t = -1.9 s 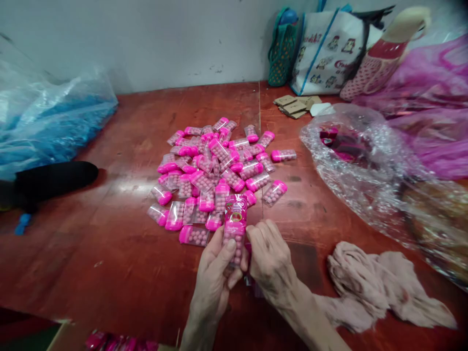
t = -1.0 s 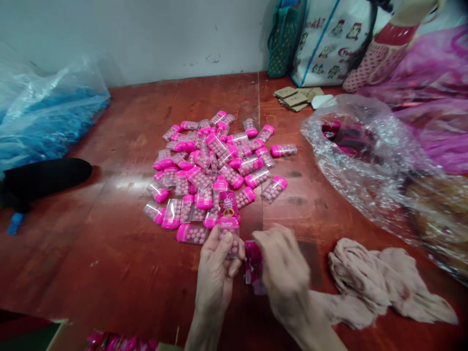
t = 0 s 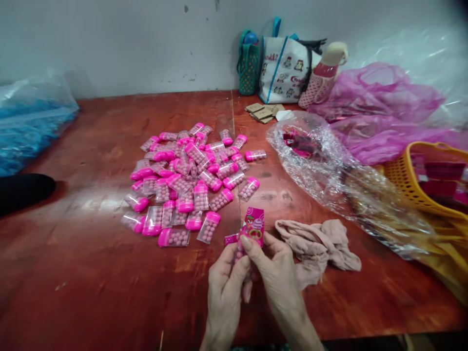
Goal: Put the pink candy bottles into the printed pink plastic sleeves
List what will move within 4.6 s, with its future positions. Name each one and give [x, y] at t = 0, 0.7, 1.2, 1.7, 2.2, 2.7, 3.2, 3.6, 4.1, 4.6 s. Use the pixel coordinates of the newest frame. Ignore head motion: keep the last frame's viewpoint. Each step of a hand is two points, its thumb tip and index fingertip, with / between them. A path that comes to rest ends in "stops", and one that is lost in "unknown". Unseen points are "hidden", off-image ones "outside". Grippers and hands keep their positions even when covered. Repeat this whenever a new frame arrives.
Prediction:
pink-capped candy bottle: [246, 249] [239, 247] [235, 248] [231, 269] [236, 276] [256, 240] [258, 240] [260, 242] [270, 234] [253, 246]
printed pink plastic sleeve: [253, 226] [221, 227] [222, 227] [231, 229] [216, 228] [226, 229] [228, 236] [230, 237] [233, 241] [229, 235]
left hand: [249, 255]/[253, 254] [228, 221]/[236, 229] [226, 218]/[230, 229] [229, 218]/[233, 225] [216, 221]/[224, 224] [225, 222]/[233, 222] [222, 230]/[214, 223] [224, 234]/[216, 227] [219, 229]/[220, 234] [219, 225]/[217, 226]
right hand: [244, 238]/[242, 245] [225, 252]/[224, 250] [227, 255]/[225, 262] [221, 284]/[230, 291] [223, 285]/[227, 291] [241, 236]/[244, 232] [246, 236]/[247, 233] [246, 237]/[248, 236] [247, 237]/[253, 238] [241, 245]/[242, 254]

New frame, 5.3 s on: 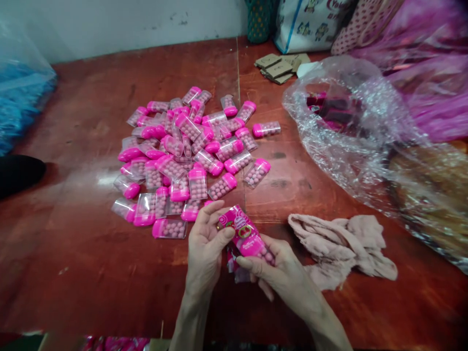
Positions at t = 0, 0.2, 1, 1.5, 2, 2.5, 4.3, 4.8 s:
pink-capped candy bottle: [257, 251] [258, 247] [251, 241] [244, 238] [242, 234] [240, 231] hidden hidden
printed pink plastic sleeve: [240, 229] [244, 223] [240, 211] [234, 211] [233, 206] [234, 206] hidden hidden
beige cloth rag: [341, 246] [341, 246] [341, 246] [341, 246] [341, 246] [341, 246] [341, 246] [325, 250]
left hand: [235, 225]/[225, 206] [250, 237]/[245, 222] [247, 232]/[245, 224] [243, 224]/[254, 223] [238, 222]/[249, 220] [236, 221]/[251, 223] unknown
right hand: [240, 257]/[243, 261] [235, 257]/[239, 251] [248, 250]/[238, 258] [246, 255]/[244, 238] [247, 241]/[236, 230] [236, 245]/[230, 250] unknown

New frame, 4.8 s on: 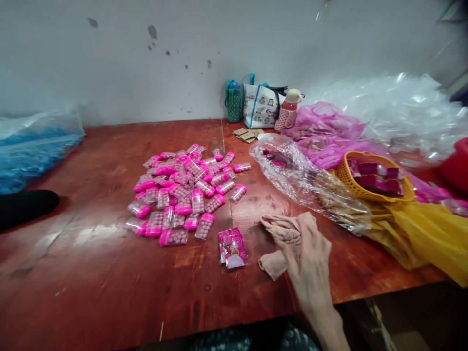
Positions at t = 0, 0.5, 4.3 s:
right hand: [279, 240]/[292, 222] [288, 230]/[293, 224] [254, 237]/[250, 240]

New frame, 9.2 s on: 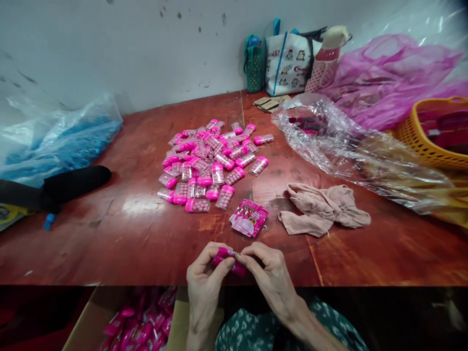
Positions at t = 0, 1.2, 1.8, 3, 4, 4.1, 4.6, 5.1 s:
pink-capped candy bottle: [225, 197] [234, 243] [236, 251] [231, 251] [231, 246] stops
printed pink plastic sleeve: [230, 259] [194, 237] [208, 233] [209, 226] [217, 222] [217, 222] [218, 222] [224, 222]
left hand: [231, 256]/[229, 257] [192, 230]/[192, 224] [215, 235]/[203, 220] [216, 238]/[226, 234] [226, 238]/[229, 231] [221, 235]/[229, 230] [224, 234]/[234, 229] [223, 237]/[234, 240]
right hand: [239, 255]/[238, 266] [230, 255]/[221, 240] [238, 262]/[226, 249] [232, 255]/[224, 251] [229, 249]/[225, 253] [229, 251]/[225, 254] [231, 250]/[226, 250] [231, 248]/[228, 253]

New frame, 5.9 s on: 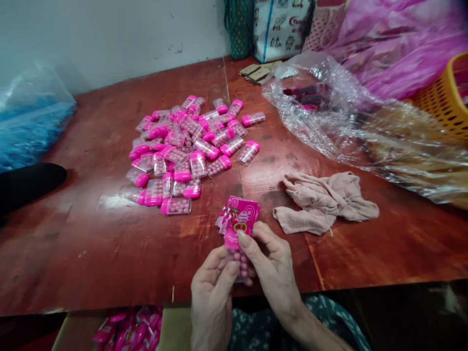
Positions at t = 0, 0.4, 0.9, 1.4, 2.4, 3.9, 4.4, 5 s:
pink-capped candy bottle: [238, 256] [239, 260] [246, 268] [248, 265] [231, 322] [227, 292] [219, 292] [215, 280]
printed pink plastic sleeve: [242, 220] [257, 226] [260, 225] [259, 222] [219, 286] [196, 254] [192, 256] [186, 254]
left hand: [239, 262]/[238, 249] [245, 261]/[242, 250] [250, 262]/[249, 252] [249, 257]/[248, 248] [201, 299]/[216, 294] [219, 280]/[231, 272] [212, 271]/[228, 270] [192, 270]/[223, 260]
right hand: [239, 236]/[238, 252] [238, 240]/[240, 247] [237, 239]/[241, 249] [236, 239]/[241, 251] outside/[206, 314] [222, 326]/[222, 291] [210, 311]/[205, 291] [207, 299]/[205, 298]

